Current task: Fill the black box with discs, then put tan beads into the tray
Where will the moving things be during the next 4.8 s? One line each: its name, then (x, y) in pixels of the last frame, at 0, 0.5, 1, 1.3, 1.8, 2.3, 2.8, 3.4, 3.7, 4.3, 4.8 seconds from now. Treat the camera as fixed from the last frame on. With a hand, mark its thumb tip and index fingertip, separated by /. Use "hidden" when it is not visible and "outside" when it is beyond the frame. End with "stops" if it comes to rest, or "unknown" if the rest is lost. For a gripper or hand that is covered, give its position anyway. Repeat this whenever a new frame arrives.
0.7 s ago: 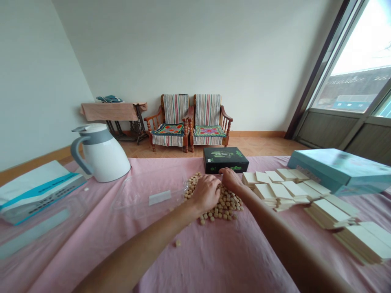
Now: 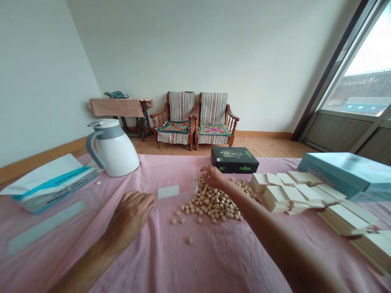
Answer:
clear plastic tray: (164, 184) (159, 182) (157, 177) (158, 177) (166, 184) (165, 185) (169, 183) (150, 181) (156, 183) (170, 188) (170, 188)
left hand: (154, 202)/(154, 205) (148, 201)/(147, 204) (142, 199)/(141, 201) (144, 199)/(142, 201) (151, 205)/(151, 210) (138, 196)/(140, 186) (135, 195)/(142, 187) (109, 192)/(118, 185) unknown
right hand: (205, 175)/(201, 172) (204, 187)/(204, 187) (188, 200)/(189, 194) (171, 225)/(177, 215) (206, 218)/(205, 222) (206, 175)/(203, 177) (184, 172)/(182, 171) (188, 199)/(184, 201) (194, 173)/(191, 173) (216, 187)/(214, 183) (236, 203)/(231, 196)

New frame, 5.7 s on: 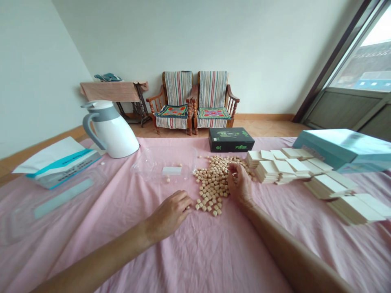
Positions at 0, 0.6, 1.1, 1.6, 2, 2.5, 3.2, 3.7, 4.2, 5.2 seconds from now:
left hand: (192, 210)/(195, 211) (183, 173)/(186, 171) (197, 212)/(201, 210) (179, 166)/(182, 163) (199, 205)/(203, 206) (184, 174)/(188, 172) (201, 197)/(203, 197) (184, 168)/(188, 167) (198, 191)/(204, 193) (177, 162)/(186, 157)

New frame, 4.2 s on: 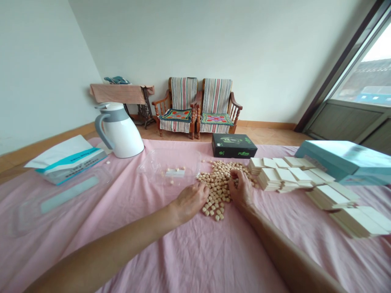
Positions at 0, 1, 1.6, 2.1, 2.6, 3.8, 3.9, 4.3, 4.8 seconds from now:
left hand: (201, 194)/(206, 197) (183, 165)/(191, 160) (206, 213)/(207, 213) (186, 165)/(189, 162) (210, 221)/(209, 219) (209, 205)/(209, 204) (205, 192)/(207, 191) (199, 181)/(204, 180) (201, 190)/(206, 192)

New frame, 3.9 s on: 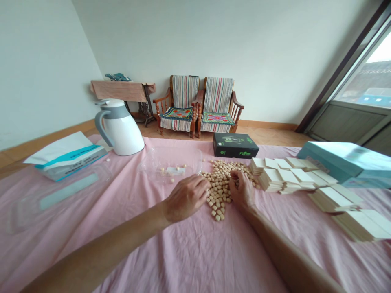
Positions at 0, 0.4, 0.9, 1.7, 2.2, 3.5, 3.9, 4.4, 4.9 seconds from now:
left hand: (206, 191)/(208, 191) (200, 180)/(205, 180) (202, 189)/(207, 192) (204, 190)/(210, 191) (204, 191)/(209, 191) (203, 186)/(207, 187) (199, 180)/(204, 178) (207, 200)/(211, 201) (193, 173)/(199, 168)

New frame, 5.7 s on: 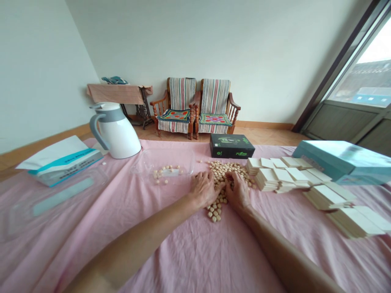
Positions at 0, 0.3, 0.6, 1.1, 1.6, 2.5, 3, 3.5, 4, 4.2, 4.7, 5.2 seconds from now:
tan wooden bead: hidden hidden hidden hidden (194, 198) (194, 198) (194, 198) (194, 198) (195, 198) (193, 186) hidden hidden
tan wooden bead: hidden hidden hidden hidden (197, 202) (197, 202) (197, 202) (197, 202) (197, 202) (197, 202) (197, 202) (183, 167)
left hand: (225, 185)/(213, 173) (213, 189)/(216, 179) (197, 191)/(205, 182) (199, 183)/(204, 185) (194, 187)/(203, 187) (178, 165)/(183, 160) (189, 196)/(190, 201) (177, 167)/(181, 161) (194, 199)/(197, 202) (191, 187)/(194, 188) (198, 200)/(197, 199) (184, 169)/(187, 167)

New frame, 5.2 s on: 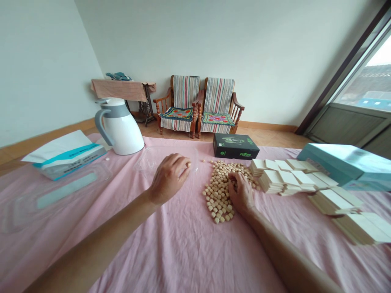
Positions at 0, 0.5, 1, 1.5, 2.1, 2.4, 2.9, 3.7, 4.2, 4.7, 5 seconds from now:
left hand: (189, 168)/(191, 166) (189, 205)/(190, 210) (188, 208)/(188, 212) (187, 208)/(188, 213) (187, 208)/(188, 212) (188, 208)/(189, 212) (187, 207)/(189, 211) (186, 207)/(190, 210) (203, 197)/(206, 195) (189, 163)/(191, 161) (203, 186)/(206, 186)
right hand: (231, 184)/(229, 178) (232, 178)/(228, 172) (212, 162)/(207, 163) (200, 143)/(195, 143) (201, 151)/(198, 150) (201, 155)/(199, 156) (209, 183)/(207, 185) (234, 174)/(233, 171) (234, 180)/(230, 177) stops

